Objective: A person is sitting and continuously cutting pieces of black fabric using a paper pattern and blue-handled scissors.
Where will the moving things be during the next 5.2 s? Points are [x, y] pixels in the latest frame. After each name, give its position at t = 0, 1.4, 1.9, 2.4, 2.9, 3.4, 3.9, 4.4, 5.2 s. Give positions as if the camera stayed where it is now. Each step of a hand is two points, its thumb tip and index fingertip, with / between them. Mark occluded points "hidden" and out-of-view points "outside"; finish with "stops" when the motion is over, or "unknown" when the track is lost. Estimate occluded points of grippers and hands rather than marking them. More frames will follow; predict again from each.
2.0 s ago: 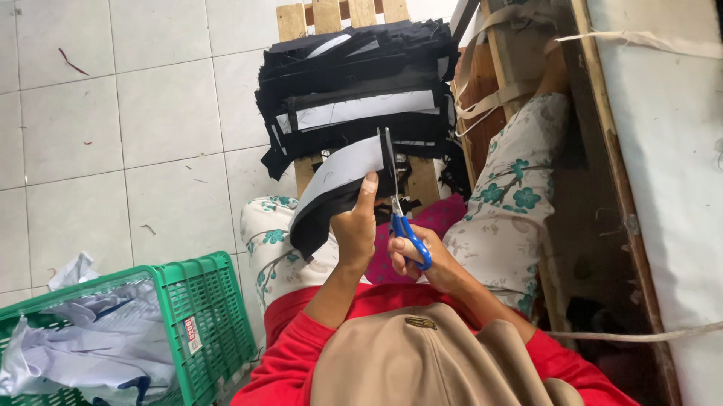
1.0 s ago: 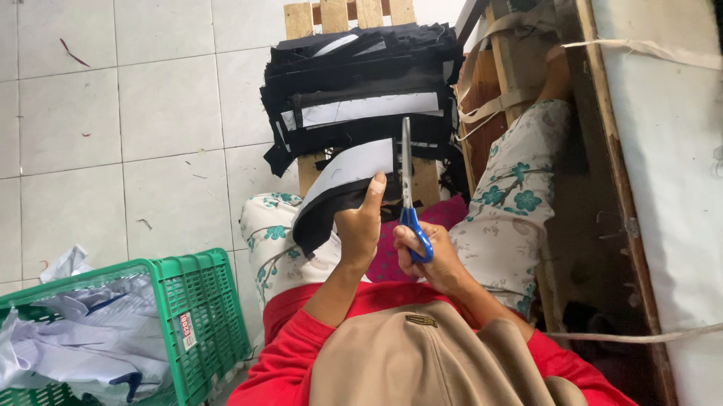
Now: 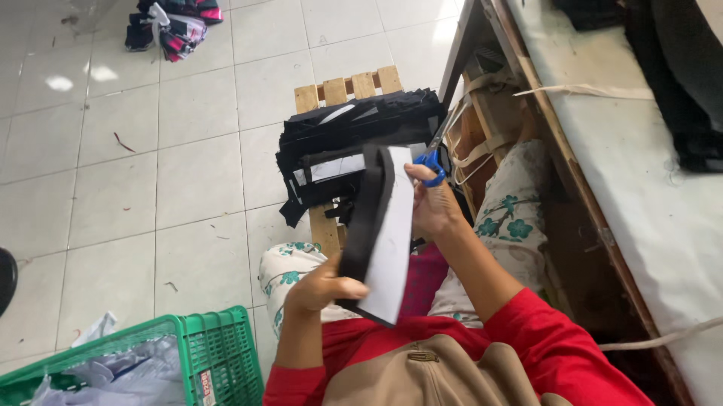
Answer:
blue-handled scissors: [436, 147] [375, 210] [379, 225] [381, 222] [381, 230] [387, 226] stops
black fabric strip with white pattern: [380, 231] [315, 196] [317, 191] [316, 194] [316, 194] [327, 191] [325, 194] stops
left hand: [356, 294]/[368, 283] [330, 173]/[341, 188] [347, 167]/[352, 177] [349, 169]/[353, 176] [350, 175]/[348, 177] [361, 187]/[355, 186] [365, 186]/[359, 184] [364, 197]/[359, 197] [368, 190]/[366, 192]
right hand: [402, 168]/[410, 176] [365, 242]/[369, 243] [375, 253]/[377, 260] [375, 243]/[378, 258] [376, 253]/[385, 267] [380, 248]/[390, 264] [378, 253]/[389, 270] stops

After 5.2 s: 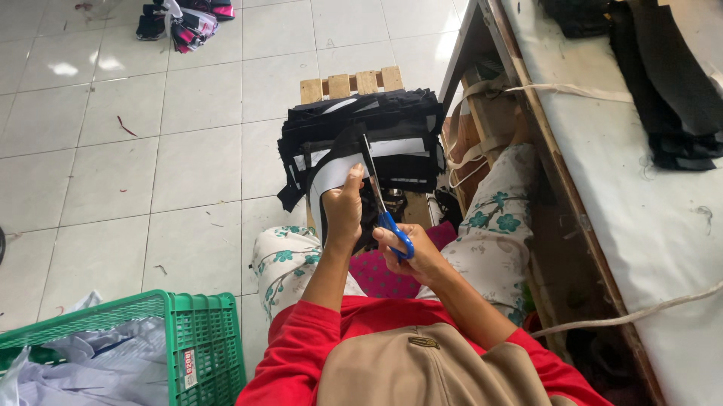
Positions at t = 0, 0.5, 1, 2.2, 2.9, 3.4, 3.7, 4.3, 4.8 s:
blue-handled scissors: [382, 208] [383, 210] [381, 212] [381, 207] [382, 205] [387, 201] [387, 201] [387, 203] [375, 228]
black fabric strip with white pattern: [327, 173] [327, 172] [325, 173] [327, 177] [328, 177] [333, 177] [334, 177] [336, 178] [343, 184]
left hand: [366, 167]/[364, 171] [363, 175]/[361, 175] [362, 173]/[359, 172] [368, 173]/[363, 173] [365, 174]/[360, 171] [370, 175]/[365, 168] [373, 170]/[365, 162] [368, 180]/[359, 170] [370, 185]/[365, 183]
right hand: [374, 227]/[382, 249] [372, 229]/[379, 249] [372, 233]/[377, 251] [377, 226]/[380, 247] [378, 224]/[377, 245] [379, 219]/[382, 241] [379, 221]/[380, 243] [373, 219]/[378, 232] [377, 231]/[374, 226]

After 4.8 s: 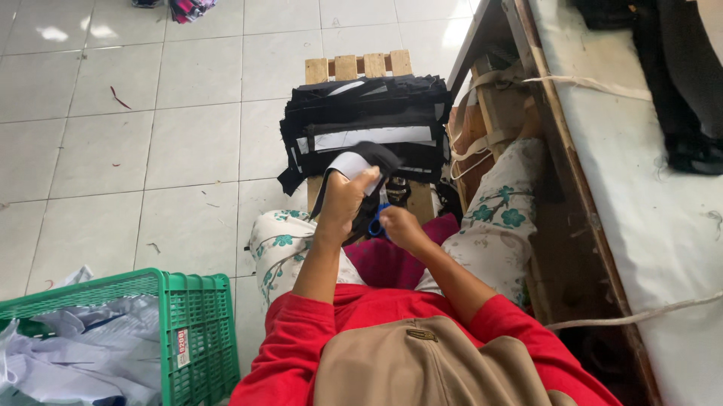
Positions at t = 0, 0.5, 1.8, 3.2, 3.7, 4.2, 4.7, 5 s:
black fabric strip with white pattern: [350, 169] [375, 173] [380, 180] [374, 177] [391, 171] [388, 169] [402, 165] [385, 173]
left hand: [378, 172]/[373, 170] [366, 160]/[368, 145] [395, 141]/[393, 139] [353, 155]/[349, 147] [383, 157]/[373, 141] [381, 171]/[376, 161] [390, 175]/[379, 166] [354, 161]/[346, 169]
right hand: [379, 219]/[376, 214] [385, 174]/[375, 155] [404, 118]/[379, 121] [385, 180]/[382, 144] [390, 156]/[391, 140] [393, 163]/[394, 141] [413, 147]/[407, 139] [403, 159]/[392, 147]

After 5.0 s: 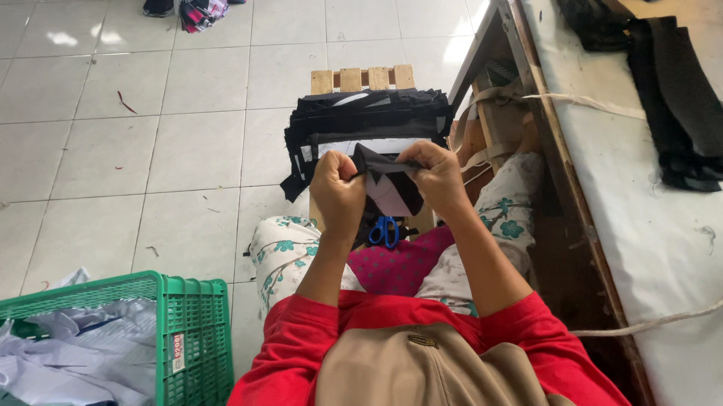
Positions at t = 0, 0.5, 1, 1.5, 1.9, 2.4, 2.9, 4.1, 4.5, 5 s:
black fabric strip with white pattern: [387, 183] [412, 176] [370, 180] [376, 180] [379, 181] [387, 134] [390, 165] [395, 191] [394, 186] [396, 197]
left hand: [357, 171]/[350, 178] [398, 182]/[386, 169] [348, 163]/[363, 140] [358, 159]/[330, 143] [371, 160]/[354, 141] [379, 140]/[370, 102] [377, 140]/[382, 121] [391, 149]/[397, 154] [396, 156]/[396, 159] [397, 169]/[398, 166]
right hand: [405, 170]/[395, 158] [419, 160]/[413, 148] [429, 145]/[378, 161] [392, 179]/[395, 176] [390, 218]/[396, 212] [390, 161]/[411, 131] [381, 157]/[398, 133] [398, 129]/[398, 138] [396, 131]/[396, 141] [392, 140]/[395, 151]

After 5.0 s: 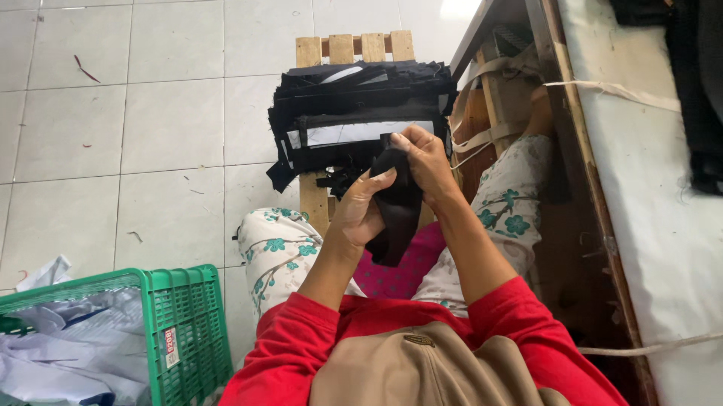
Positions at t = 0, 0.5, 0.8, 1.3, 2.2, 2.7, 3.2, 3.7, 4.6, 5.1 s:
black fabric strip with white pattern: [396, 201] [379, 184] [383, 177] [360, 174] [378, 157] [375, 155] [411, 139] outside [712, 71] [712, 71]
left hand: [398, 172]/[400, 168] [373, 141]/[385, 141] [376, 143]/[353, 143] [308, 120]/[308, 125] [290, 157]/[297, 147] [279, 157]/[284, 146] [326, 159]/[327, 144] [340, 158]/[345, 147] [315, 178]/[320, 168] [307, 185]/[313, 175]
right hand: [392, 133]/[395, 146] [419, 119]/[392, 120] [396, 137]/[393, 145] [391, 181]/[396, 193] [464, 139]/[459, 124] [459, 139]/[458, 115] [504, 128]/[500, 111] outside [429, 130]/[431, 115] [412, 134]/[409, 119]

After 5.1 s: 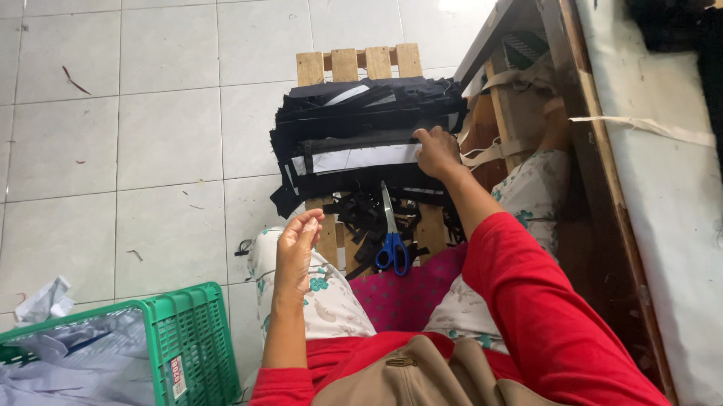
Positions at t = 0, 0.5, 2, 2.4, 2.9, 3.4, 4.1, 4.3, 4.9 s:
blue-handled scissors: [391, 231] [391, 231] [391, 231] [391, 231] [391, 231] [389, 227] [388, 224] [401, 221] [397, 267]
black fabric strip with white pattern: [366, 156] [373, 166] [337, 266] [370, 204] [351, 195] [349, 186] [328, 162] [318, 172] [336, 183]
left hand: [314, 221]/[320, 209] [334, 221]/[339, 212] [294, 248]/[327, 223] [375, 234]/[367, 213] [357, 197]/[354, 200] [351, 197]/[356, 205] [349, 179]/[349, 179] [342, 179]/[348, 180] [354, 196]/[356, 190]
right hand: [418, 151]/[415, 135] [417, 166]/[412, 160] [359, 213]/[366, 202] [384, 224]/[388, 212] [380, 227]/[383, 223] [376, 247]/[398, 245] [385, 243]/[393, 242] [402, 248]/[393, 241] [403, 306]/[395, 297]

